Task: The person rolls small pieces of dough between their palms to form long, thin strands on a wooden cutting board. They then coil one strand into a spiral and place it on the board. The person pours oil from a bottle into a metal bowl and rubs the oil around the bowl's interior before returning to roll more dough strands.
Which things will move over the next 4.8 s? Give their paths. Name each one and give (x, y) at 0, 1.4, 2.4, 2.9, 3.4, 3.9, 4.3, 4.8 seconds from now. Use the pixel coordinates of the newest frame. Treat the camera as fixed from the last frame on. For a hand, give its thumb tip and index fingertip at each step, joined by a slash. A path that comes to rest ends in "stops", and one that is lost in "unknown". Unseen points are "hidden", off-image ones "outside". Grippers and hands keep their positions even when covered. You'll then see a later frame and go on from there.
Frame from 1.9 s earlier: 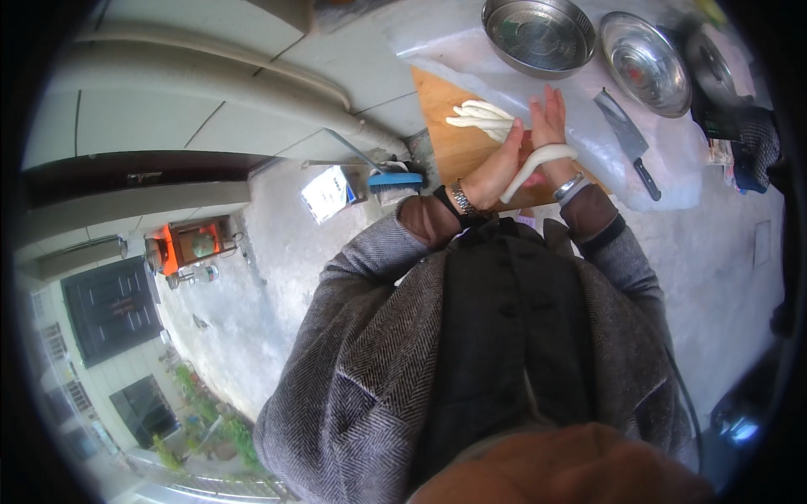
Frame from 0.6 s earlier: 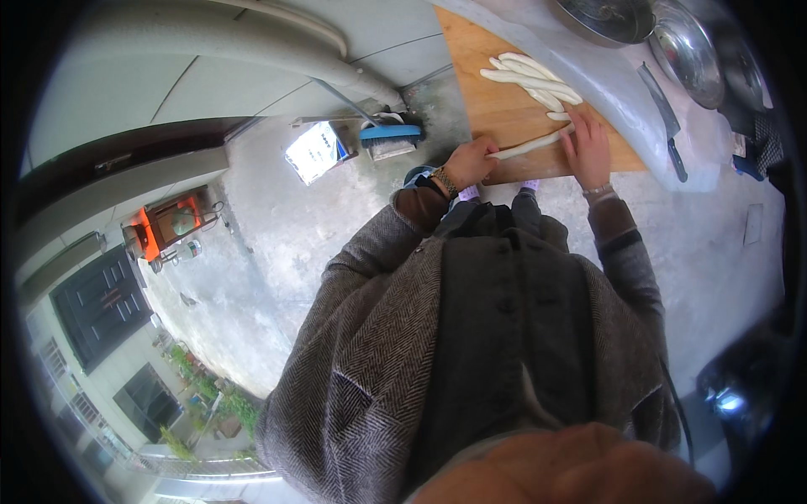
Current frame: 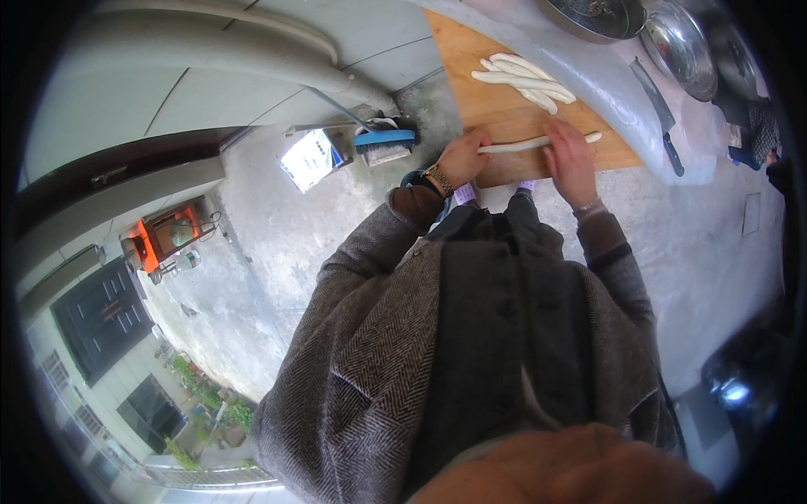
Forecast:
long white dough strand: (536, 142) (516, 155) (505, 142) (506, 143) (510, 158) (498, 161) (497, 144) (492, 156)
left hand: (488, 156)/(486, 146) (445, 165)/(443, 158) (444, 113)/(455, 97) (495, 175)/(501, 182) (472, 186)/(471, 179) (463, 183)/(463, 174) (446, 171)/(442, 169) (433, 175)/(427, 170)
right hand: (551, 149)/(552, 124) (544, 174)/(556, 128) (554, 186)/(555, 173) (496, 212)/(497, 201) (523, 182)/(520, 143) (502, 191)/(496, 148) (497, 156)/(499, 111) (523, 171)/(539, 126)

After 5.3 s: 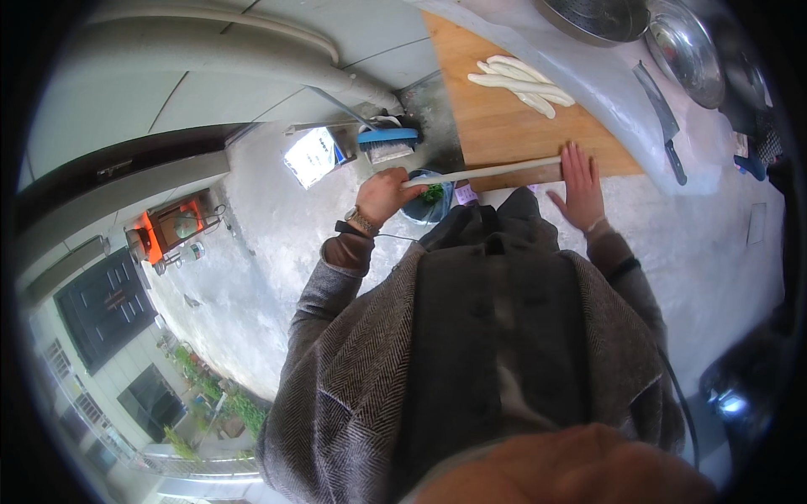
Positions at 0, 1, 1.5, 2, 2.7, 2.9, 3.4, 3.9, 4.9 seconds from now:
long white dough strand: (485, 171) (480, 153) (484, 161) (478, 154) (532, 157) (547, 143) (528, 123) (503, 140) (520, 136)
left hand: (420, 184)/(401, 183) (393, 157)/(378, 170) (417, 172)/(400, 179) (418, 187)/(397, 189) (553, 196)/(540, 185) (567, 131)/(558, 124) (485, 97)/(470, 99) (486, 204)/(476, 198) (499, 122)/(492, 116)
right hand: (545, 179)/(566, 138) (554, 158)/(577, 120) (574, 170)/(574, 158) (557, 145)/(558, 142) (528, 123)/(525, 123) (532, 133)/(526, 127) (540, 143)/(538, 130) (526, 161)/(517, 146) (534, 139)/(540, 130)

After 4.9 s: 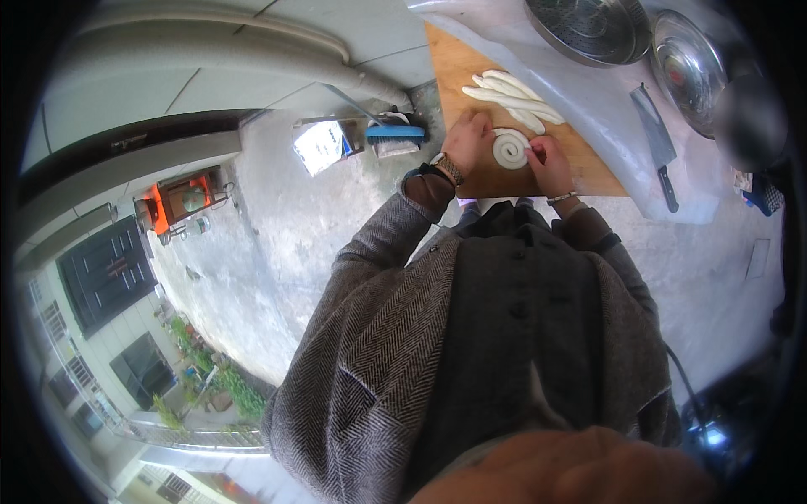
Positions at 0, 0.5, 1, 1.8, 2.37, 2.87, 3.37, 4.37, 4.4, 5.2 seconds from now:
oil bottle with red cap and handle: hidden outside outside outside outside (717, 123) (699, 151) (655, 120) (654, 119) (632, 77)
left hand: (492, 133)/(486, 127) (497, 144)/(487, 135) (463, 93)/(460, 92) outside outside (575, 3)/(567, 23) (682, 110)/(659, 103) (666, 110)/(635, 94) (663, 109)/(633, 94) (612, 58)/(607, 54)
right hand: (525, 152)/(532, 144) (516, 166)/(523, 135) (529, 165)/(533, 140) (605, 225)/(606, 217) unknown

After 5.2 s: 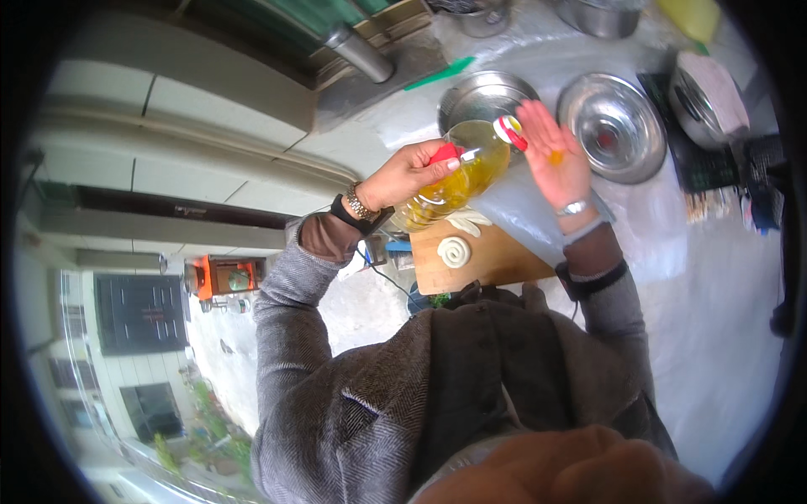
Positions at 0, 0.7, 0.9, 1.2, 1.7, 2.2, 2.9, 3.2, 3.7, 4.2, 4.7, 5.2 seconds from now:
oil bottle with red cap and handle: (454, 173) (298, 75) (306, 69) (313, 70) (259, 186) stops
steel bowl with red center mark: (612, 129) (612, 129) (612, 129) (612, 129) (615, 131) (550, 190) (490, 252) (481, 268) (481, 261) (465, 247) (473, 260) (445, 225)
left hand: (453, 163)/(464, 160) (279, 74)/(279, 71) (289, 70)/(287, 71) (296, 72)/(294, 71) (348, 119)/(339, 110) (490, 211)/(502, 204) (439, 284)/(445, 253) (432, 293)/(439, 262) (428, 290)/(439, 278) (413, 276)/(420, 244) (418, 286)/(432, 268) (401, 253)/(414, 240)
right hand: (568, 123)/(536, 103) (643, 142)/(638, 144) (650, 146)/(647, 163) (633, 170)/(636, 191) (621, 174)/(621, 194) (602, 253)/(601, 277) (461, 276)/(450, 235) (453, 268)/(440, 225) (470, 262)/(457, 219) (465, 317)/(464, 281) (464, 261)/(445, 220) (477, 302)/(468, 281)

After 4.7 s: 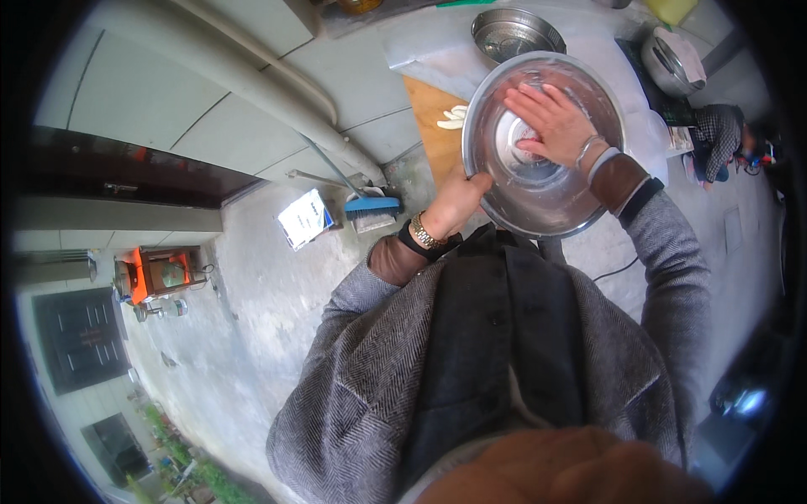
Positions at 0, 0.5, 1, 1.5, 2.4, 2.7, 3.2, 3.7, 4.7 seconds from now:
oil bottle with red cap and handle: (359, 5) (359, 5) (359, 5) (359, 5) outside outside (597, 77) (592, 79) (571, 84)
steel bowl with red center mark: (542, 145) (508, 113) (638, 69) (604, 73) stops
left hand: (482, 179)/(491, 162) (459, 143)/(464, 135) (491, 87)/(475, 80) (342, 9)/(337, 16) outside outside (589, 57)/(581, 70) (604, 68)/(586, 76) (597, 80)/(571, 79)
right hand: (524, 152)/(509, 108) (540, 195)/(527, 175) (640, 124)/(639, 120) (599, 103)/(602, 103) (624, 152)/(627, 137) (620, 139)/(620, 123) (635, 76)/(626, 56) (629, 86)/(612, 76) (616, 74)/(587, 67)

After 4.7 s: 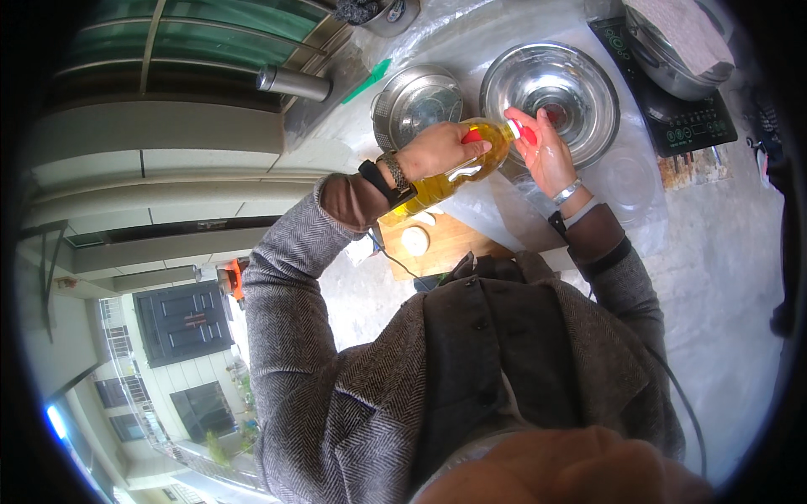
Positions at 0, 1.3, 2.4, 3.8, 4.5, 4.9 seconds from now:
oil bottle with red cap and handle: (451, 168) (301, 144) (265, 179) stops
steel bowl with red center mark: (550, 106) (550, 106) (550, 106) (463, 189) (411, 263) (401, 257)
left hand: (490, 147)/(471, 147) (247, 154)/(260, 167) (270, 127)/(272, 125) (410, 235)/(417, 223) (373, 295)/(378, 285) (370, 291)/(373, 281)
right hand: (545, 110)/(510, 110) (588, 109)/(562, 102) (609, 100)/(590, 107) (487, 254)/(471, 210) (411, 270)/(379, 243) (407, 311)/(404, 274)

